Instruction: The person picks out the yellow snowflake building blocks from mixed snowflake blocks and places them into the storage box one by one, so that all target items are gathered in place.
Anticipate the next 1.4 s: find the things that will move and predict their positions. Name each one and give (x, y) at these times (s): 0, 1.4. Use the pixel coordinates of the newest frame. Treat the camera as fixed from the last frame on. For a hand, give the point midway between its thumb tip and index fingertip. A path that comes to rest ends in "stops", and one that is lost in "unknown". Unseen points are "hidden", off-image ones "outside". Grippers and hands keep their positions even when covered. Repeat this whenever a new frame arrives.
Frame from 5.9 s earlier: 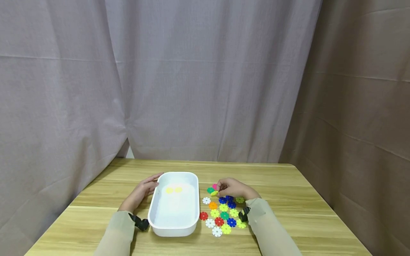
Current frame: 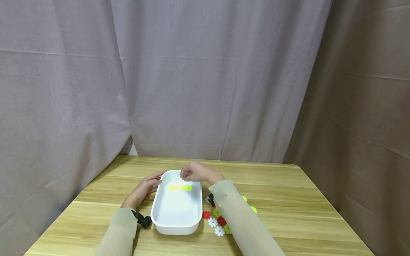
right hand: (190, 179) (208, 177)

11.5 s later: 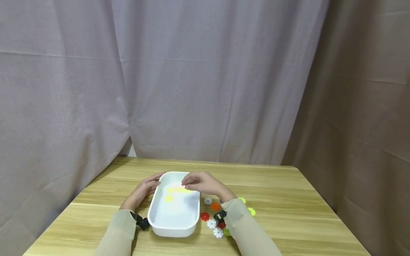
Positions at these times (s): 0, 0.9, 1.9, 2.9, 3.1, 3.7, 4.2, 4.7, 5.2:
yellow snowflake block: (242, 201) (242, 201) (241, 201) (241, 196) (242, 196) (243, 193) (242, 192) (240, 188) (232, 182)
right hand: (191, 184) (243, 189) (247, 197) (248, 196) (249, 196) (249, 194) (249, 191) (246, 187) (239, 181)

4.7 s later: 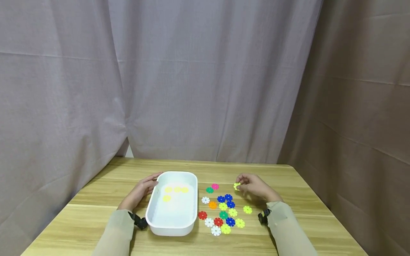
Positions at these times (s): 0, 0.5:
yellow snowflake block: (237, 186) (230, 181)
right hand: (244, 185) (236, 180)

